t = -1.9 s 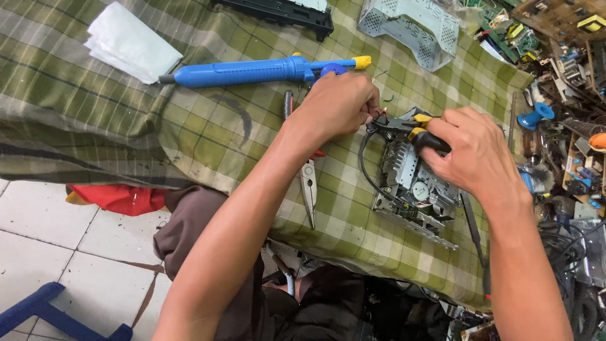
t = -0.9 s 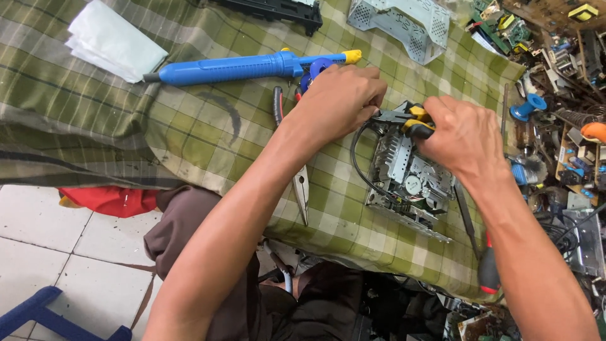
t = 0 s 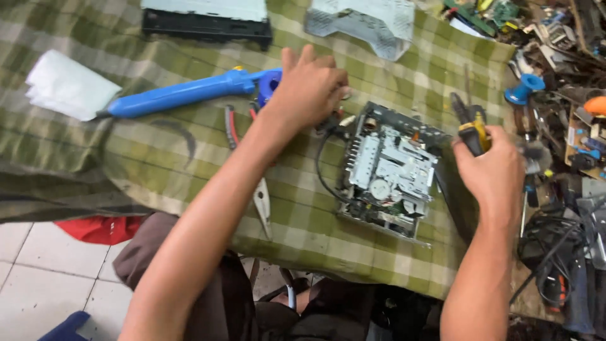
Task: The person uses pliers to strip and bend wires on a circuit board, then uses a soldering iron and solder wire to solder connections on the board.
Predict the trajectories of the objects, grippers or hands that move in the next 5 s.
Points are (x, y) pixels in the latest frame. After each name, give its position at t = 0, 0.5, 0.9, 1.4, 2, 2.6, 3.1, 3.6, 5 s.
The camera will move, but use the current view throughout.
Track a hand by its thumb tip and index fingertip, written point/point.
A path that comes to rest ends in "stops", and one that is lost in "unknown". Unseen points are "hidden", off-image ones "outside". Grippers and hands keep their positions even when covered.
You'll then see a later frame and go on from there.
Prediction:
yellow and black cutting pliers: (472, 128) (457, 141) (466, 152) (466, 152) (466, 152) (466, 152) (466, 152) (466, 152) (530, 135)
short thin wire piece: hidden hidden hidden hidden hidden hidden hidden (434, 207) (389, 170)
left hand: (349, 92)/(339, 90) (354, 82)/(346, 84) (337, 100)/(332, 100) (353, 114)/(347, 125) (361, 127)/(346, 135) (349, 140)/(333, 142) (406, 211)/(400, 204) (418, 195)/(421, 200) (386, 179)/(384, 175)
right hand: (456, 141)/(478, 135) (450, 149)/(477, 126) (528, 159)/(535, 144) (365, 339)/outside outside outside (458, 308)/(459, 297) (443, 209)/(449, 203) (526, 153)/(535, 143)

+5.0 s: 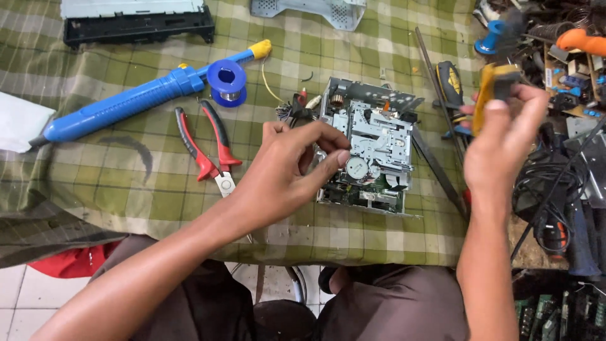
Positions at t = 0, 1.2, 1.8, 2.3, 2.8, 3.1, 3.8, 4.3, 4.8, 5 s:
yellow and black cutting pliers: (498, 83) (395, 144) (390, 143) (388, 142) (388, 144) (394, 150) (395, 147) (397, 146) (394, 146) (392, 146)
short thin wire piece: (349, 150) (346, 138) (343, 139) stops
left hand: (347, 160)/(346, 155) (343, 148)/(342, 142) (341, 151)/(338, 144) stops
right hand: (497, 103)/(504, 91) (396, 150)/(404, 148) (391, 150)/(401, 151) (387, 149)/(397, 151) (387, 150)/(398, 152) (388, 158)/(413, 150) (383, 142)/(411, 138) (380, 142)/(402, 157) stops

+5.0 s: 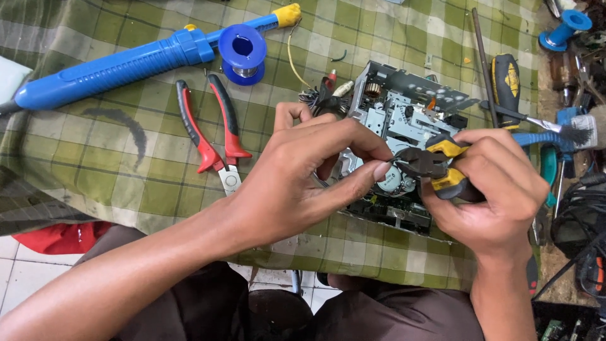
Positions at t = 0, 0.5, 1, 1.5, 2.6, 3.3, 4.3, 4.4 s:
yellow and black cutting pliers: (446, 164) (446, 166) (446, 167) (450, 170) (452, 171) (466, 170) (436, 165) (436, 164)
short thin wire piece: (392, 160) (392, 160) (392, 163) (393, 164) (391, 166) (391, 154) (383, 150) (382, 150)
left hand: (387, 171)/(382, 167) (385, 168)/(382, 164) (385, 172)/(386, 169) (386, 172)/(385, 169) (384, 178)/(377, 178) (386, 170)/(374, 168) (382, 157)/(362, 166) (382, 157)/(362, 166)
right hand: (430, 159)/(454, 181) (423, 160)/(452, 185) (421, 162)/(448, 179) (430, 171)/(478, 175) (428, 151)/(454, 149) (443, 158)/(476, 174) (409, 169)/(439, 183) (408, 170)/(434, 178)

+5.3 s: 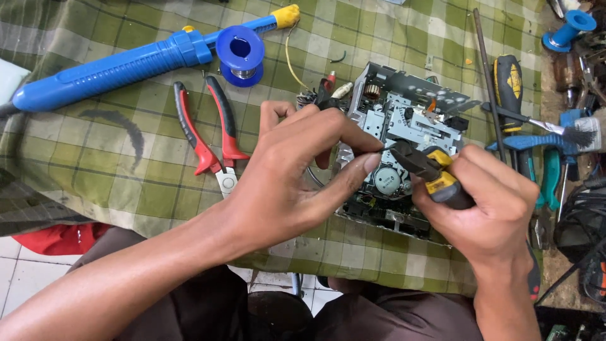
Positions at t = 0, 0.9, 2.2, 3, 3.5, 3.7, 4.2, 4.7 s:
yellow and black cutting pliers: (438, 174) (442, 176) (445, 175) (441, 174) (451, 205) (447, 215) (510, 186) (451, 212)
short thin wire piece: (383, 150) (386, 157) (387, 165) (381, 160) (398, 194) (386, 185) (392, 176) (393, 169)
left hand: (375, 166)/(373, 160) (379, 167)/(378, 163) (379, 174)/(377, 173) (374, 174)/(370, 178) (374, 198)/(384, 209) (367, 199)/(371, 201) (379, 191)/(384, 187) (387, 182)/(384, 175)
right hand: (421, 163)/(454, 197) (425, 166)/(454, 191) (419, 167)/(457, 185) (425, 167)/(458, 195) (416, 209)/(457, 224) (426, 250)/(436, 254) (478, 212)/(473, 189) (424, 233)/(449, 236)

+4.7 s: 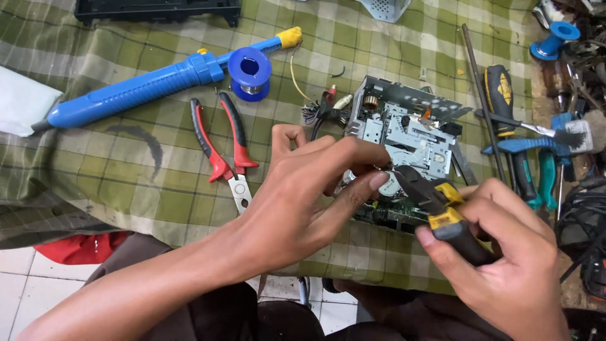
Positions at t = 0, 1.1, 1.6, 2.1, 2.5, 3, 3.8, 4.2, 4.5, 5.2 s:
yellow and black cutting pliers: (445, 208) (440, 203) (436, 200) (437, 200) (434, 199) (436, 200) (432, 202) (438, 211) (451, 209) (437, 193)
short thin wire piece: (389, 169) (384, 166) (378, 163) (377, 160) (375, 161) (375, 161) (373, 159) (373, 163) (374, 161) (379, 155)
left hand: (384, 180)/(381, 174) (372, 170)/(373, 176) (368, 164)/(365, 173) (366, 163)/(361, 172) (365, 162)/(362, 173) (365, 164)/(360, 173) (363, 159)/(357, 172) (367, 168)/(354, 179) (365, 169)/(355, 174) (371, 167)/(371, 170)
right hand: (422, 229)/(445, 231) (418, 222)/(444, 224) (412, 219)/(438, 222) (412, 218)/(445, 221) (409, 220)/(441, 223) (415, 218)/(441, 220) (409, 221)/(446, 231) (417, 225)/(464, 245) (428, 237)/(449, 244) (409, 207)/(436, 215)

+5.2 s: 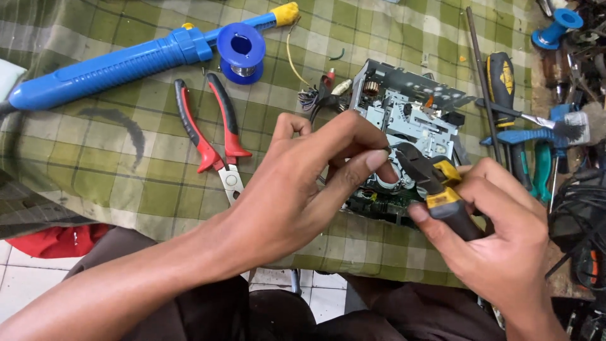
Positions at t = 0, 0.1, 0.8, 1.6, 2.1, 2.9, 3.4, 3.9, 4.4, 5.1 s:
yellow and black cutting pliers: (443, 188) (439, 187) (434, 190) (439, 190) (499, 169) (430, 178) (439, 185) outside (497, 169) (517, 179)
short thin wire piece: (389, 148) (388, 148) (383, 146) (380, 142) (376, 145) (384, 142) (376, 147) (393, 160) (410, 195) (421, 220)
left hand: (381, 162)/(380, 164) (380, 161)/(378, 164) (374, 159)/(370, 160) (372, 156)/(365, 162) (373, 160)/(371, 159) (379, 158)/(377, 161) (370, 161)/(361, 174) (387, 174)/(376, 176) (403, 205)/(393, 202) (391, 216)/(400, 228)
right hand: (413, 203)/(441, 211) (411, 203)/(441, 214) (408, 202)/(450, 223) (414, 203)/(459, 222) (459, 186)/(501, 209) (403, 195)/(434, 206) (411, 191)/(448, 202) (534, 167)/(573, 191) (484, 181)/(512, 172) (434, 227)/(429, 230)

